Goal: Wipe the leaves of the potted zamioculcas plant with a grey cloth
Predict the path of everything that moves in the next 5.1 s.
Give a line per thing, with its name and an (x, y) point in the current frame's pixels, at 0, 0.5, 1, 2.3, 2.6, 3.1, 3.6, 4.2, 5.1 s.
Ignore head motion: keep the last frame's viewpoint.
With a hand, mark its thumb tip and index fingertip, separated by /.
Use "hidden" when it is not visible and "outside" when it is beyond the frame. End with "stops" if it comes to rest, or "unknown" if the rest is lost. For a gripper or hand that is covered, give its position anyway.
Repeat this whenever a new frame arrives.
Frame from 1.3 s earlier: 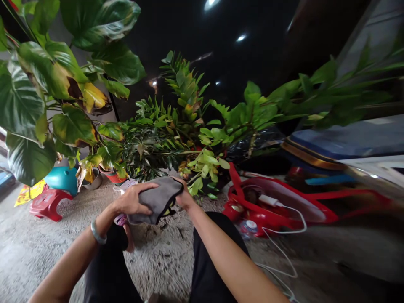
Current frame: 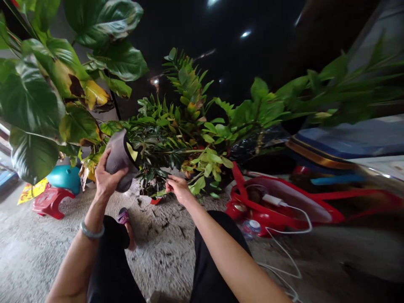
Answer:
grey cleaning cloth: (121, 160) (143, 170) (161, 184) (140, 181) (133, 171) (135, 167) (157, 173) (141, 159) (147, 199)
left hand: (128, 170)/(115, 151) (146, 179)/(138, 154) (156, 192)/(163, 167) (140, 197)/(138, 175) (136, 181)/(128, 159) (139, 179)/(130, 158) (156, 186)/(155, 160) (143, 174)/(137, 152) (144, 207)/(141, 184)

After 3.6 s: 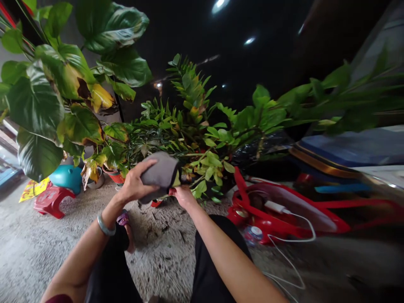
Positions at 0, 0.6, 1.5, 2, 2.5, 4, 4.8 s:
grey cleaning cloth: (159, 175) (144, 160) (148, 201) (163, 191) (163, 191) (145, 188) (135, 168)
left hand: (158, 187)/(158, 162) (145, 176)/(140, 154) (145, 208)/(143, 185) (155, 199)/(161, 176) (156, 200)/(164, 178) (144, 198)/(143, 179) (140, 175)/(132, 158)

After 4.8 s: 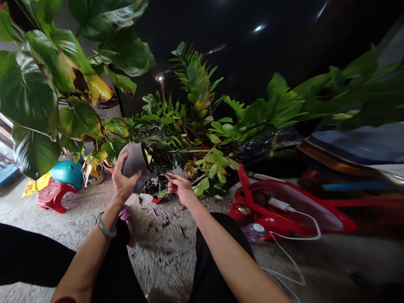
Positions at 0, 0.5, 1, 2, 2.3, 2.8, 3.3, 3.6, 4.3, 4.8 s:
grey cleaning cloth: (135, 165) (158, 171) (154, 182) (149, 187) (153, 173) (154, 172) (142, 168) (143, 173) (144, 152) (145, 155)
left hand: (140, 172)/(131, 155) (154, 180)/(158, 158) (151, 189)/(154, 167) (147, 198)/(149, 175) (153, 183)/(150, 163) (152, 184)/(152, 164) (143, 180)/(138, 161) (143, 179)/(138, 158) (149, 170)/(143, 150) (148, 170)/(142, 150)

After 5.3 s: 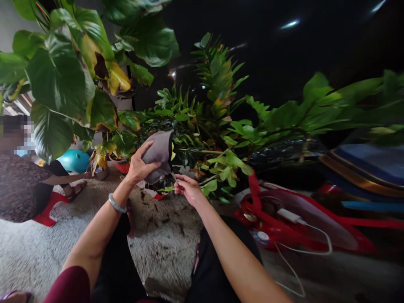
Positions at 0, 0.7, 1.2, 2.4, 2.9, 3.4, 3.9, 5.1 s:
grey cleaning cloth: (158, 155) (161, 159) hidden (154, 194) (168, 170) (171, 172) (168, 170) (163, 191)
left hand: (159, 166)/(155, 145) (161, 173)/(161, 152) unknown

